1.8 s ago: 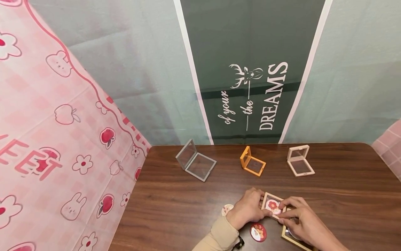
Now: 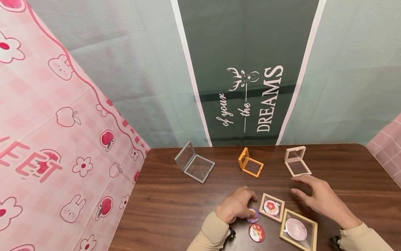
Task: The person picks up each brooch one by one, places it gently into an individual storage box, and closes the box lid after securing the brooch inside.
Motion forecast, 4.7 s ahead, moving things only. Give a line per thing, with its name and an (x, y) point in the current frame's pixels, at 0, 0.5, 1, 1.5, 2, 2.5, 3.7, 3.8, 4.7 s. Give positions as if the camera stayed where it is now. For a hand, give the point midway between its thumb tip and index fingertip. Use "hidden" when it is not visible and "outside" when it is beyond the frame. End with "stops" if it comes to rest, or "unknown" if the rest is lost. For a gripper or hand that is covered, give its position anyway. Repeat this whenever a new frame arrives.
pale pink hinged display box: (297, 163) (297, 163) (297, 163) (297, 162) (296, 165) (297, 169) (303, 188) stops
purple and yellow round brooch: (253, 216) (253, 216) (253, 216) (251, 214) (251, 213) (249, 212) (270, 188) (272, 187) (299, 193)
left hand: (262, 211) (259, 213) (258, 215) (256, 216) (254, 214) (251, 209) (271, 187) (274, 186) (299, 191)
right hand: (298, 187) (305, 165) (311, 156) (310, 153) (309, 161) (314, 166) (323, 187) (323, 189) (319, 185)

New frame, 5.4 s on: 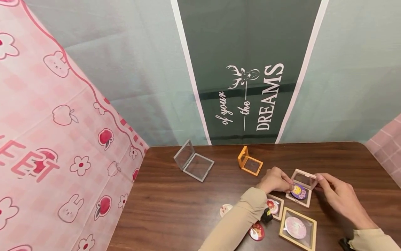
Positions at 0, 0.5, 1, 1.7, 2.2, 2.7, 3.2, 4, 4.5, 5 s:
left hand: (300, 190) (297, 191) (294, 190) (293, 192) (293, 191) (296, 189) (298, 194) (299, 196) (298, 195) (290, 185)
right hand: (323, 180) (323, 179) (323, 180) (321, 188) (317, 195) (316, 206) (317, 212) (316, 214) (316, 214) (314, 205)

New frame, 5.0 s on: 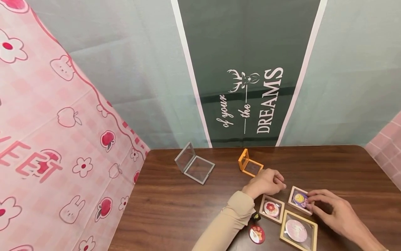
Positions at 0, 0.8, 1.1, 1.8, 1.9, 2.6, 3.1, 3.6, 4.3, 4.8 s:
orange hinged display box: (249, 165) (249, 165) (249, 165) (249, 165) (249, 165) (249, 165) (249, 165) (250, 166) (257, 166) (264, 168)
left hand: (291, 187) (269, 210) (264, 225) (263, 236) (264, 236) (262, 240) (262, 239) (259, 234) (261, 232) (264, 233)
right hand: (315, 208) (298, 184) (289, 177) (269, 159) (267, 158) (253, 155) (253, 157) (257, 159) (268, 162) (276, 163)

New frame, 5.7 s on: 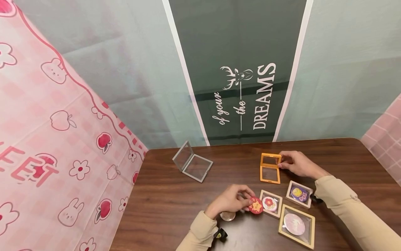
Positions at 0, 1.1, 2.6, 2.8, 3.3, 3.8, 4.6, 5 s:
orange hinged display box: (270, 169) (272, 171) (272, 173) (272, 173) (272, 173) (272, 174) (272, 178) (271, 178)
red round brooch with yellow star: (255, 206) (267, 174) (271, 178) stops
left hand: (258, 204) (269, 173) (269, 180) (270, 181) stops
right hand: (284, 166) (287, 161) (285, 162) (285, 162) (285, 163) (286, 164) (285, 176) (283, 184)

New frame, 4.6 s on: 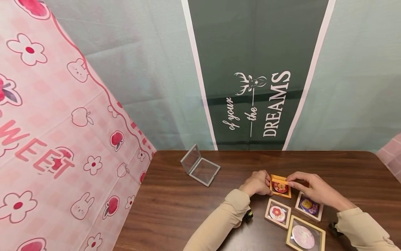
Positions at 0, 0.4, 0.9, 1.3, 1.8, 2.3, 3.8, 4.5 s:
left hand: (277, 191) (277, 191) (277, 191) (277, 190) (277, 189) (277, 189) (242, 179) (206, 162)
right hand: (294, 185) (293, 193) (291, 197) (291, 198) (292, 198) (291, 198) (275, 203) (248, 216)

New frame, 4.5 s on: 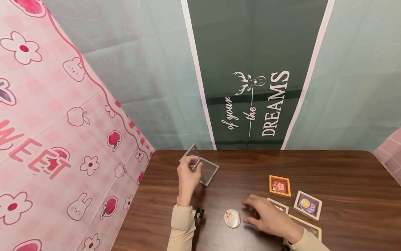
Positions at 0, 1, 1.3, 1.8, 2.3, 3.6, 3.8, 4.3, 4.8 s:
gray hinged display box: (200, 167) (199, 167) (200, 167) (200, 169) (205, 173) (224, 187) (226, 189) (230, 194) (230, 195)
cream patterned round brooch: (232, 218) (232, 218) (232, 218) (233, 219) (235, 216) (236, 208) (237, 207) (236, 203) (233, 200)
left hand: (204, 162) (189, 169) (193, 173) (191, 177) (195, 178) (216, 186) (218, 187) (221, 190) (221, 190)
right hand: (247, 216) (236, 224) (236, 223) (237, 219) (238, 214) (242, 204) (242, 202) (241, 199) (240, 197)

